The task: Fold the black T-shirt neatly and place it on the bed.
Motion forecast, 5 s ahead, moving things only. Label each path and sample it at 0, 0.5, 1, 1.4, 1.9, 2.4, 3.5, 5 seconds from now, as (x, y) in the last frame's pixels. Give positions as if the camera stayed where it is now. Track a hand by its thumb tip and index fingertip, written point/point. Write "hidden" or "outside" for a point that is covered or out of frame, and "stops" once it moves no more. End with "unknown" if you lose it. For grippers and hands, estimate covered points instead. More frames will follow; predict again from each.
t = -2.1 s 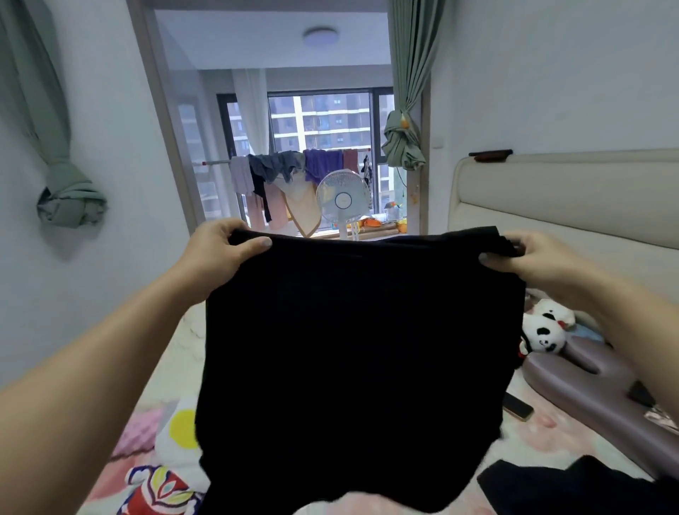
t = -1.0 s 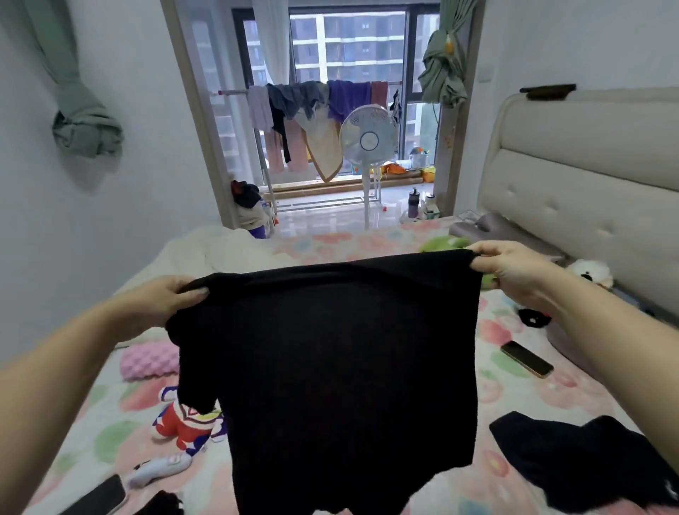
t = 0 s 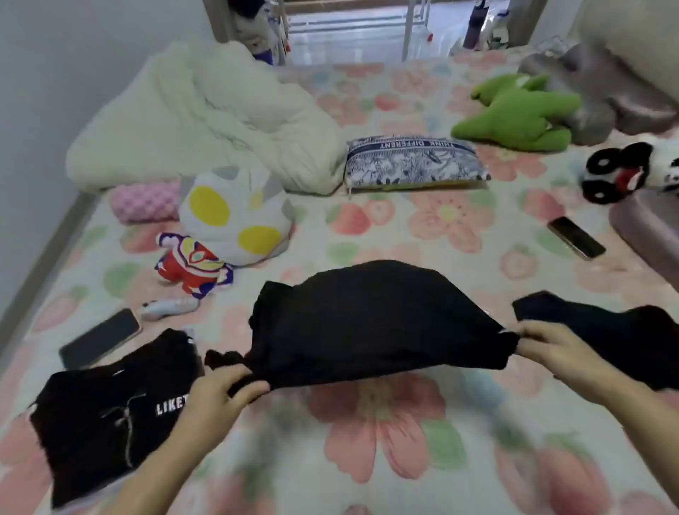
black T-shirt: (366, 324) (359, 391) (359, 378) (365, 373) (363, 379) (361, 380) (359, 373) (351, 370)
left hand: (264, 392)/(256, 397) (294, 368)/(277, 351) (283, 286)/(270, 276) (279, 276)/(269, 274) (265, 334)/(249, 318) (262, 379)/(243, 389) (250, 469)/(226, 486) (331, 470)/(315, 441)
right hand: (514, 348)/(501, 351) (457, 392)/(450, 385) (414, 290)/(429, 276) (428, 277)/(438, 270) (429, 327)/(439, 309) (430, 391)/(442, 368) (494, 474)/(508, 475) (487, 481)/(505, 499)

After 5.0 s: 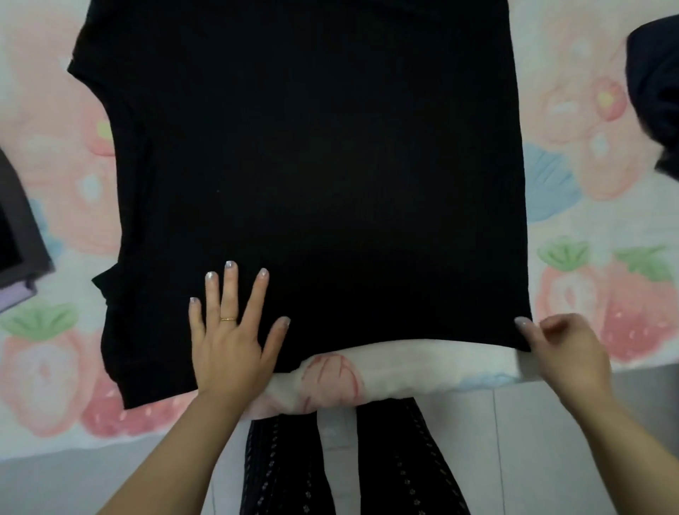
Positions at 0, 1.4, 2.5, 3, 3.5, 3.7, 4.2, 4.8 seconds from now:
black T-shirt: (318, 159) (320, 101) (325, 123) (319, 149) (317, 157) (302, 166) (210, 116) (195, 155)
left hand: (287, 313)/(260, 273) (193, 121)/(171, 93) outside (262, 122)/(257, 90) (229, 136)/(189, 79) (419, 147)/(401, 95) (203, 33)/(253, 69) (104, 129)/outside
right hand: (518, 312)/(539, 331) (483, 102)/(501, 84) outside (410, 117)/(409, 88) (478, 118)/(556, 83) (477, 135)/(540, 133) (212, 142)/(209, 54) (285, 150)/(320, 136)

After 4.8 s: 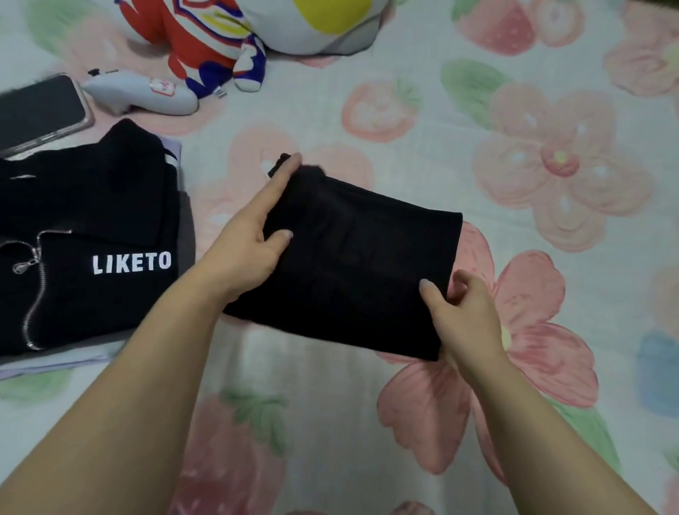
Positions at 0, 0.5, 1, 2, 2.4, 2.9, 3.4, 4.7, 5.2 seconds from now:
black T-shirt: (350, 265) (351, 267) (350, 266) (349, 267) (452, 393) (443, 395) (444, 397) (441, 399) (433, 399)
left hand: (291, 231)/(306, 149) (255, 250)/(235, 194) (327, 198)/(316, 177) (318, 224)/(287, 229) (385, 384)/(352, 340) (328, 299)/(330, 334) (364, 296)/(373, 265) (337, 342)/(351, 322) (368, 339)/(360, 307)
right hand: (422, 277)/(449, 268) (414, 275)/(449, 252) (408, 271)/(436, 265) (413, 245)/(423, 249) (518, 350)/(521, 346) (402, 340)/(409, 306) (419, 381)/(406, 373) (391, 359)/(381, 345) (450, 319)/(458, 294)

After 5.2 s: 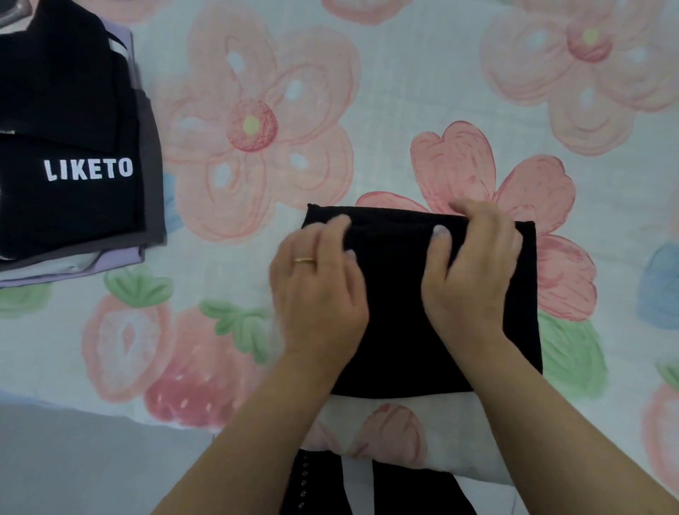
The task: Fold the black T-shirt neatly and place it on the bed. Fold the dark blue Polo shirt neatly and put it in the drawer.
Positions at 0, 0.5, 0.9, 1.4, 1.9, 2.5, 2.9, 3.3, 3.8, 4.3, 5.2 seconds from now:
black T-shirt: (414, 306) (420, 300) (426, 308) outside (0, 146) hidden hidden hidden hidden hidden hidden
left hand: (346, 246)/(338, 212) (373, 284)/(292, 254) (379, 288)/(348, 250) outside (35, 175)/outside (596, 295)/(544, 229) outside outside unknown
right hand: (438, 224)/(450, 198) (497, 283)/(557, 260) (487, 276)/(492, 265) outside (59, 178)/(35, 110) outside outside outside unknown

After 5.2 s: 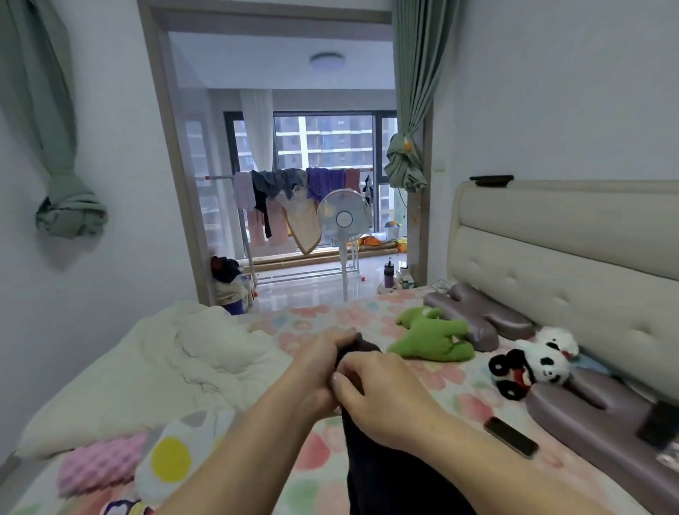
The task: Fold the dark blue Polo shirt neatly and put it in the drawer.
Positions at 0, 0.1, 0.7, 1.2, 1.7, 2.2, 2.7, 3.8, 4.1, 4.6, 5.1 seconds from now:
dark blue polo shirt: (393, 467) (401, 454) (366, 470) (390, 443) (372, 432) (335, 507) outside (292, 500) (348, 504) (409, 500) outside
left hand: (364, 329)/(368, 346) (378, 344)/(389, 353) (362, 382)/(343, 369) (289, 364)/(288, 352) (241, 329)/(248, 331) (221, 400)/(175, 404) (268, 477)/(267, 461) (321, 381)/(322, 368) (344, 394)/(346, 373) outside/(360, 509) (258, 508)/outside
right hand: (327, 364)/(334, 381) (364, 340)/(380, 367) (436, 416)/(450, 415) (464, 350)/(481, 349) (506, 318)/(504, 321) (463, 412)/(491, 405) (422, 359)/(411, 373) (429, 374)/(434, 382) (332, 393)/(340, 380) (372, 342)/(372, 347) (428, 351)/(427, 352)

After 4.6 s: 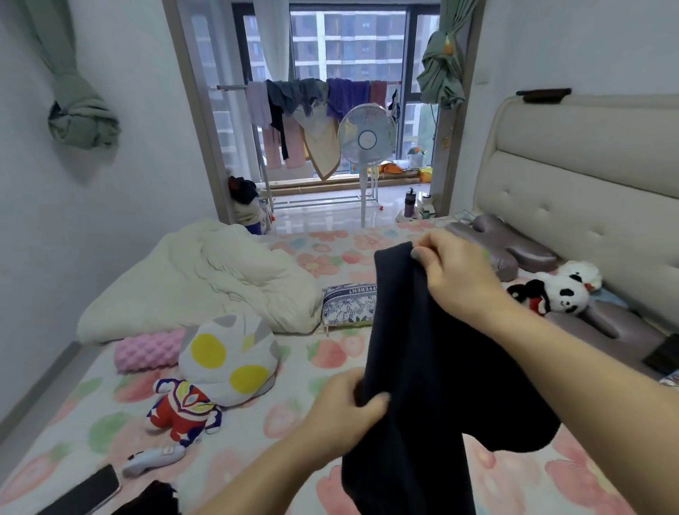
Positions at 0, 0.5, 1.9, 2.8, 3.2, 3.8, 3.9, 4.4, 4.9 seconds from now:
dark blue polo shirt: (435, 388) (412, 398) (372, 424) outside outside outside outside (357, 505) (387, 508)
left hand: (386, 398)/(389, 390) (296, 384)/(276, 392) (225, 332)/(226, 343) outside/(265, 501) outside (331, 487)/(320, 458) (296, 479)/(283, 455) outside outside
right hand: (414, 243)/(412, 250) (471, 257)/(469, 258) (500, 334)/(516, 340) (424, 499)/(447, 479) outside (383, 482)/(385, 457) (408, 472)/(412, 449) (269, 458)/(252, 427) (361, 424)/(347, 429)

